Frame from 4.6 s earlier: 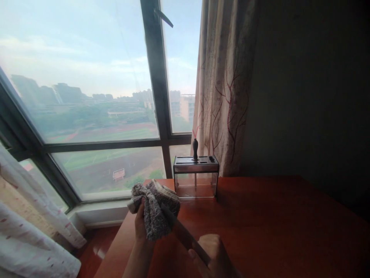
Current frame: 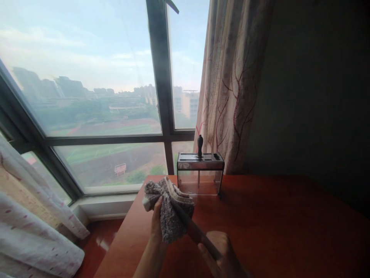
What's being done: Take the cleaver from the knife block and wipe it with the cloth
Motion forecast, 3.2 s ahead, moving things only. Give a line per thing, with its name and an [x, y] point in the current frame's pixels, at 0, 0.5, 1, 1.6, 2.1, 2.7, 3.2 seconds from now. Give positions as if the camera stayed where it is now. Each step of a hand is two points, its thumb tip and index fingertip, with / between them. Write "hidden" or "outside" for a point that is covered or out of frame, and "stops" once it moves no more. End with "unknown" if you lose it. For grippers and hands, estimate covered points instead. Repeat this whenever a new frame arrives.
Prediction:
steel cleaver: [196, 232] [195, 235] [195, 240] [193, 237] [195, 226] [198, 220] [201, 218]
gray fluffy cloth: [169, 208] [173, 208] [172, 210] [172, 208] [165, 210] [172, 208] [177, 212]
left hand: [165, 197]/[172, 189] [165, 197]/[170, 190] [168, 198]/[171, 196] [168, 198]/[171, 193] [167, 198]/[169, 194] [168, 197]/[177, 193] [175, 199]/[182, 195]
right hand: [202, 247]/[203, 258] [199, 239]/[198, 243] [195, 245]/[195, 250] [198, 240]/[194, 240] [197, 240]/[196, 249] [201, 238]/[199, 244] [202, 232]/[198, 240]

